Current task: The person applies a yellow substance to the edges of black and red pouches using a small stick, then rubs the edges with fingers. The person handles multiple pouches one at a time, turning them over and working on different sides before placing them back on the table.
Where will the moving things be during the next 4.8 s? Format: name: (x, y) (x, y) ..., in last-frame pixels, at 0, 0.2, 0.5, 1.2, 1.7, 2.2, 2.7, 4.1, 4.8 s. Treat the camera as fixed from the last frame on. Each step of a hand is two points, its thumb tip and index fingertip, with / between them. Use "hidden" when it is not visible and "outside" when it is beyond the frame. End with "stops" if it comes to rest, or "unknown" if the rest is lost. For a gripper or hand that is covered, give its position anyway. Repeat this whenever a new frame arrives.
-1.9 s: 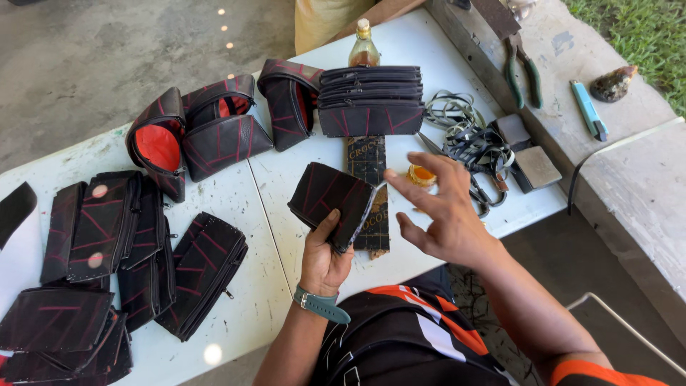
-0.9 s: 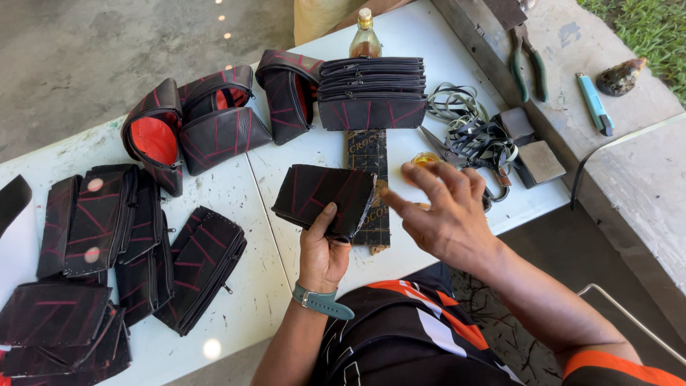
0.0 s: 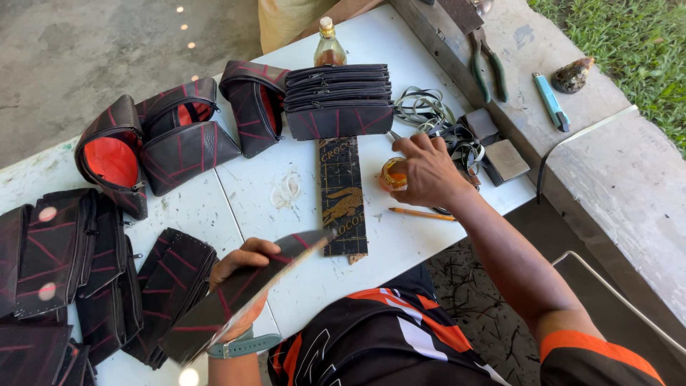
black pouch with red stitching: (244, 292) (255, 303) (236, 329) (238, 345) (238, 336) (226, 305) (307, 251) (336, 270) (321, 257)
left hand: (245, 290)/(262, 266) (253, 299)/(263, 278) (223, 305)/(237, 306) (232, 318)/(238, 321) (232, 303)/(238, 312) (210, 290)/(236, 286) (337, 274)/(312, 251) (359, 312)/(343, 274) (317, 266)/(319, 248)
right hand: (393, 196)/(396, 173) (403, 193)/(398, 169) (425, 252)/(391, 205) (396, 317)/(362, 302) (368, 305)/(333, 264) (391, 256)/(379, 232) (390, 198)/(396, 173) (382, 243)/(358, 222) (399, 198)/(394, 170)

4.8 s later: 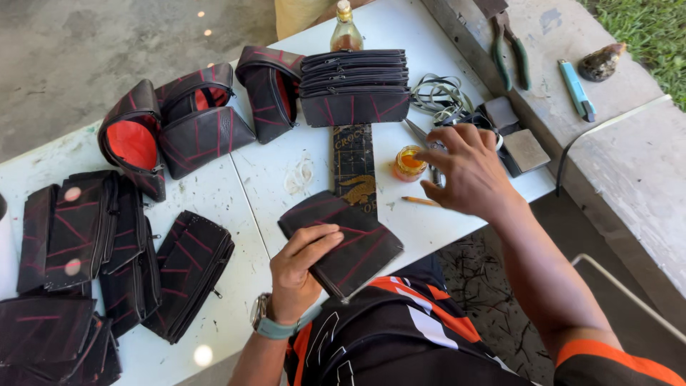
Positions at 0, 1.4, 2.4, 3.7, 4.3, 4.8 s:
black pouch with red stitching: (341, 243) (346, 237) (320, 234) (299, 218) (286, 211) (287, 209)
left hand: (337, 253)/(339, 235) (376, 278)/(360, 253) (344, 270)/(345, 262) (348, 252)/(323, 238) (335, 236)/(311, 227) (336, 232)/(310, 221)
right hand: (420, 189)/(416, 160) (405, 234)/(375, 209) (426, 175)/(416, 160) (415, 235)/(384, 209) (402, 260)/(372, 225) (396, 269)/(360, 234)

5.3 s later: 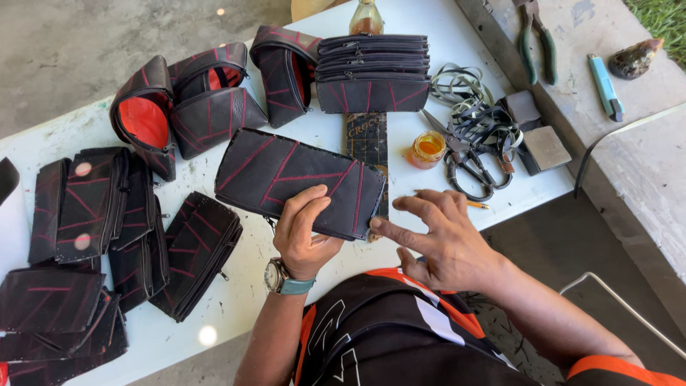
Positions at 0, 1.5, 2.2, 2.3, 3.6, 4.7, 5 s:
black pouch with red stitching: (300, 183) (270, 195) (346, 247) (350, 250) (342, 249) (337, 217) (353, 224)
left hand: (348, 211)/(323, 199) (252, 215)/(250, 197) (344, 223)/(355, 190) (349, 229)/(363, 194) (344, 219)/(350, 194) (334, 220)/(324, 186) (348, 228)/(343, 190)
right hand: (400, 259)/(371, 231) (424, 173)/(430, 151) (451, 210)/(415, 185) (438, 213)/(403, 191) (414, 210)/(385, 183) (446, 180)/(446, 158) (442, 203)/(419, 167)

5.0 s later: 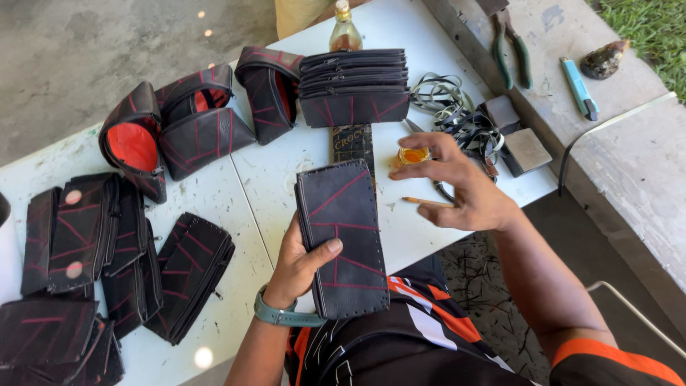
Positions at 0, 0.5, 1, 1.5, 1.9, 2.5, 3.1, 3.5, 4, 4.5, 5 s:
black pouch with red stitching: (342, 238) (345, 240) (343, 238) (334, 230) (330, 225) (311, 210) (291, 195) (289, 194) (299, 194) (290, 190) (279, 180)
left hand: (337, 243)/(330, 205) (342, 245)/(336, 208) (339, 241)/(331, 201) (331, 234)/(319, 195) (328, 232)/(317, 195) (312, 217)/(292, 184) (298, 215)/(271, 177) (312, 219)/(296, 196) (319, 222)/(301, 195) (314, 217)/(291, 189) (308, 209)/(281, 183)
right hand: (426, 212)/(401, 179) (411, 218)/(383, 186) (404, 237)/(371, 199) (402, 250)/(368, 224) (399, 244)/(370, 216) (406, 256)/(367, 238) (419, 214)/(403, 197) (426, 178)/(418, 160) (398, 206)/(366, 182) (406, 209)/(371, 201) (404, 235)/(375, 202)

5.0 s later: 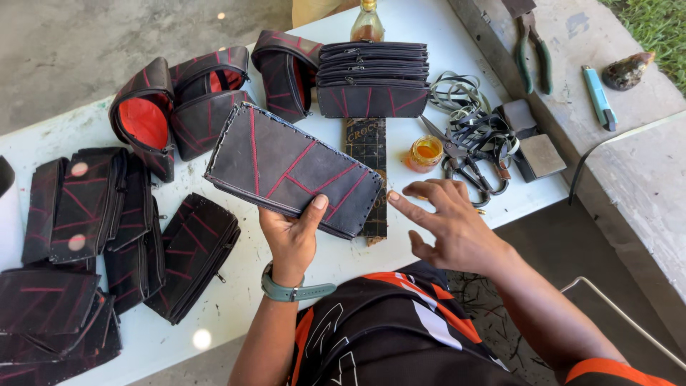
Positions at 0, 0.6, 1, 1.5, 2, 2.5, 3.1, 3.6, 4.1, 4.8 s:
black pouch with red stitching: (294, 170) (299, 175) (297, 176) (288, 172) (290, 169) (294, 165) (288, 163) (307, 174) (333, 217) (379, 111)
left hand: (321, 201)/(295, 173) (325, 202)/(294, 173) (323, 198)/(290, 169) (318, 193)/(284, 170) (316, 192)/(281, 165) (320, 188)/(286, 162) (311, 178)/(278, 155) (310, 185)/(306, 164) (328, 236)/(334, 201) (365, 106)/(364, 99)
right hand: (414, 234)/(388, 198) (404, 238)/(375, 201) (407, 236)/(370, 212) (435, 175)/(431, 158) (419, 191)/(410, 160) (405, 229)/(367, 201) (397, 228)/(362, 213) (385, 211)/(347, 197) (402, 213)/(370, 195) (494, 185)/(514, 140)

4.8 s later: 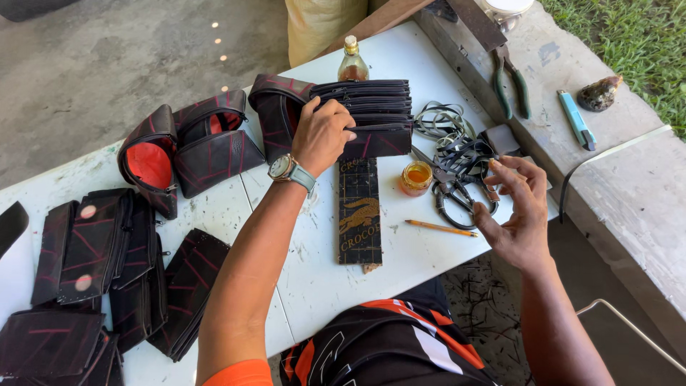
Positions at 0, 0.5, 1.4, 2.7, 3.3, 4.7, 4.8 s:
black pouch with red stitching: (362, 142) (364, 139) (349, 147) stops
black pouch with red stitching: (185, 292) (185, 292) (183, 283) (227, 233) (265, 289) (295, 284) (301, 289)
small orange pencil-like stick: (441, 227) (441, 227) (411, 225) (438, 201) (410, 164) (437, 181) (435, 188)
left hand: (353, 135)/(351, 129) (355, 134)/(356, 124) (211, 271)/(179, 226) (228, 242)/(218, 228) (282, 266)/(240, 241) (281, 255)/(278, 229) (293, 254)/(290, 231)
right hand: (478, 206)/(492, 163) (462, 212)/(470, 174) (442, 233)/(431, 200) (459, 197)/(465, 173) (423, 161)/(412, 144) (452, 179)/(450, 159) (445, 193)/(444, 170)

